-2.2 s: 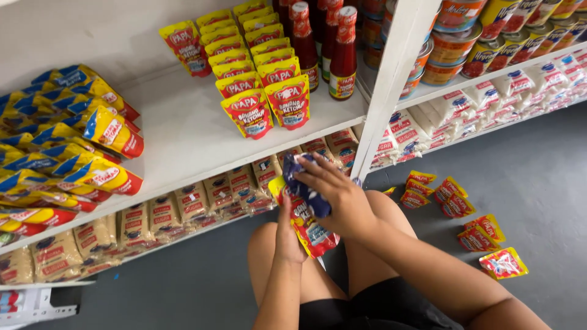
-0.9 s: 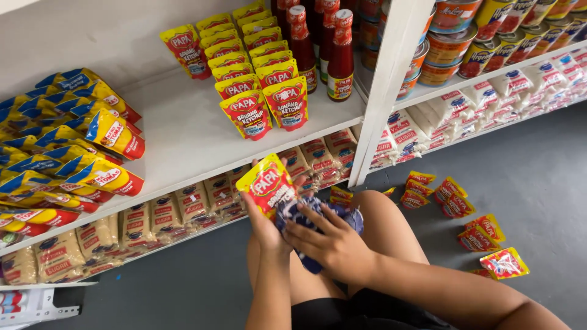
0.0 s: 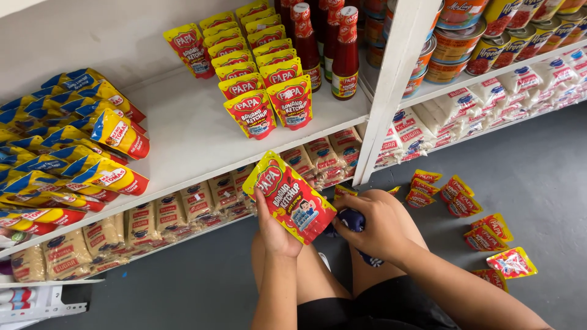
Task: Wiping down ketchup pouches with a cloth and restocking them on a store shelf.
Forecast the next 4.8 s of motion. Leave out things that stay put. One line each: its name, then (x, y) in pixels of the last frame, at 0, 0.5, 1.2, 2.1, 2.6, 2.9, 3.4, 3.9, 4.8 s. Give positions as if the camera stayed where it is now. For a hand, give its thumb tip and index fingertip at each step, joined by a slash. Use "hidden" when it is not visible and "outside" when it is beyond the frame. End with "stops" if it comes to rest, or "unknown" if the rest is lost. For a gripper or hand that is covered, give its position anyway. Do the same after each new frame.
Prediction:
navy floral cloth: (354, 225) (365, 220) (302, 235) (302, 198) (298, 247) (308, 243) (326, 225) (330, 205) (307, 217)
red and yellow banana ketchup pouch: (289, 198) (304, 217) (289, 202) (308, 234) (273, 207) (266, 212) (268, 215) stops
left hand: (254, 189)/(285, 170) (284, 196)/(290, 189) (258, 196)/(292, 168) (275, 206)/(302, 186) (244, 207)/(274, 175) (228, 214)/(258, 179) (232, 212)/(262, 182) (229, 210)/(256, 179) (245, 204)/(277, 189)
right hand: (338, 223)/(338, 209) (345, 241)/(335, 220) (307, 257)/(286, 223) (309, 223)/(292, 197) (307, 270)/(284, 256) (312, 259)/(295, 246) (326, 243)/(309, 230) (334, 218)/(323, 197) (276, 202)/(275, 188)

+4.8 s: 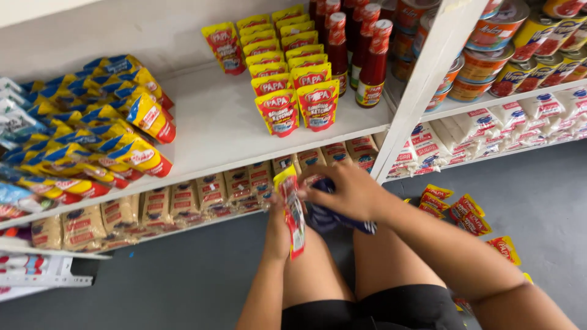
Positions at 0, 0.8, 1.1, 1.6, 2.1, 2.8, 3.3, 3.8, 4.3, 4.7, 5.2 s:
navy floral cloth: (330, 213) (303, 151) (291, 136) (256, 59) hidden hidden hidden hidden hidden (339, 35) (541, 257)
red and yellow banana ketchup pouch: (292, 211) (242, 185) (242, 166) (186, 88) (220, 68) (224, 72) (226, 73) (222, 74) (223, 59) stops
left hand: (266, 196)/(297, 185) (265, 193)/(271, 188) (254, 191)/(259, 182) (228, 136)/(232, 135) (235, 97)/(235, 94) (235, 100)/(237, 95) (235, 100)/(236, 95) (234, 101)/(237, 96) (237, 103)/(236, 98) (228, 104)/(225, 98) (401, 195)/(406, 192)
right hand: (303, 195)/(301, 182) (277, 160)/(276, 147) (269, 150)/(269, 135) (229, 80)/(219, 63) (237, 50)/(227, 43) (275, 85)/(264, 77) (309, 124)/(300, 117) (305, 121)/(297, 114) (237, 57)/(231, 51) (302, 76)/(288, 67) (519, 235)/(520, 223)

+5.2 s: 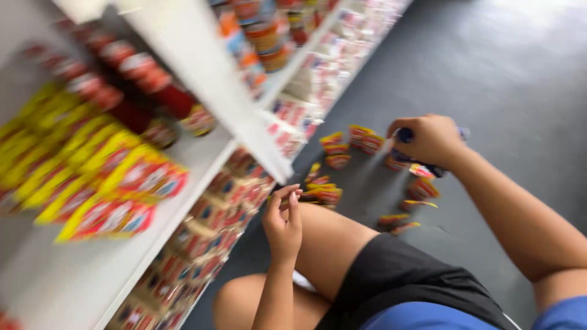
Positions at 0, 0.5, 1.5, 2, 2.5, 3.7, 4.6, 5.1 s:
navy floral cloth: (424, 151) (441, 185) (426, 158) (357, 209) (237, 328) (225, 308) (206, 315) (210, 309)
red and yellow banana ketchup pouch: hidden (403, 155) (389, 142) (305, 256) (231, 302) (230, 326) (242, 329) (223, 329)
left hand: (291, 194)/(294, 188) (373, 172)/(378, 169) (370, 162)/(351, 136) (320, 265)/(314, 230) (206, 319)/(229, 276) outside/(210, 290) outside/(220, 282) outside/(202, 286)
right hand: (399, 146)/(393, 135) (425, 172)/(424, 157) (403, 150)/(398, 147) (320, 214)/(306, 206) outside outside outside (224, 320)/(204, 312)

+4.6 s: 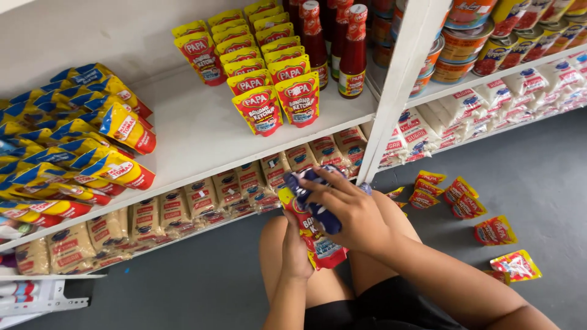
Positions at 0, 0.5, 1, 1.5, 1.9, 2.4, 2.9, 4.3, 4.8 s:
navy floral cloth: (316, 195) (317, 195) (333, 199) (365, 256) (371, 225) (355, 180) (317, 198) (322, 224) (332, 236)
red and yellow banana ketchup pouch: (313, 231) (304, 219) (307, 217) (288, 207) (309, 184) (316, 211) (322, 233) (286, 191) (276, 199)
left hand: (283, 213)/(308, 193) (274, 206)/(300, 184) (272, 208)/(300, 184) (248, 201)/(275, 171) (293, 198)/(262, 182) (277, 197)/(319, 179) (285, 203)/(309, 181) (262, 204)/(280, 174) (244, 210)/(253, 176)
right hand: (316, 223)/(309, 203) (318, 211)/(314, 193) (329, 223)/(327, 206) (340, 230)/(337, 222) (343, 243)/(338, 226) (350, 193)/(353, 167) (318, 231)/(300, 194) (320, 249)/(298, 224) (324, 258)/(301, 238)

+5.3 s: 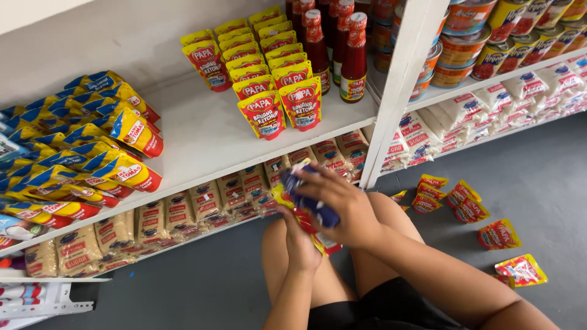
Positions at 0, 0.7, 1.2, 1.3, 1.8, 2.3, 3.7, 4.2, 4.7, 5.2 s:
navy floral cloth: (309, 194) (316, 211) (322, 199) (328, 215) (354, 247) (341, 238) (318, 199) (336, 237) (330, 273) (330, 263)
red and yellow banana ketchup pouch: (305, 221) (286, 196) (294, 212) (289, 207) (291, 206) (289, 194) (329, 244) (256, 216) (261, 237) (266, 241)
left hand: (278, 209)/(303, 187) (268, 211)/(290, 184) (267, 209)/(288, 181) (258, 209)/(269, 177) (286, 201)/(283, 170) (299, 200)/(286, 181) (300, 224)/(318, 203) (236, 217)/(249, 182) (273, 230)/(247, 199) (277, 238)/(254, 205)
right hand: (313, 217)/(298, 191) (317, 236)/(298, 208) (322, 225)/(301, 194) (331, 241)/(312, 213) (338, 226)/(333, 216) (341, 256)/(328, 237) (308, 219)/(302, 198) (328, 239)/(318, 219) (314, 253)/(300, 237) (313, 243)/(302, 237)

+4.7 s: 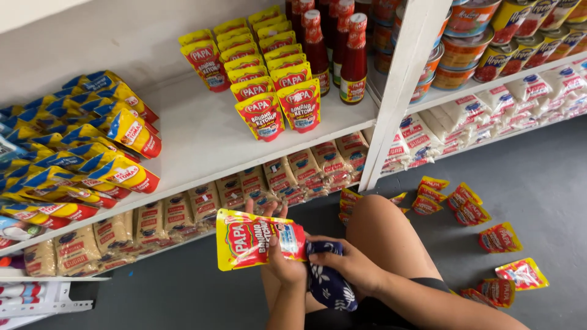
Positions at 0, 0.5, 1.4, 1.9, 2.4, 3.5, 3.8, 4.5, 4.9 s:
navy floral cloth: (330, 277) (331, 267) (346, 263) (345, 269) (346, 265) (317, 240) (329, 212) (353, 252) (346, 250)
red and yellow banana ketchup pouch: (261, 240) (266, 245) (275, 240) (272, 239) (274, 230) (295, 204) (321, 240) (295, 224) (290, 213)
left hand: (273, 233)/(248, 202) (277, 242)/(254, 208) (283, 239)/(264, 202) (273, 243)/(263, 201) (272, 236)/(264, 196) (286, 226)/(305, 202) (302, 230)/(318, 206) (271, 222)/(283, 205) (321, 219)/(274, 199)
right hand: (314, 256)/(301, 240) (314, 246)/(303, 240) (326, 258)/(317, 253) (329, 274)/(312, 259) (334, 270)/(316, 257) (316, 257)/(304, 232) (322, 227)/(314, 204) (328, 242)/(323, 235) (332, 256)/(325, 237)

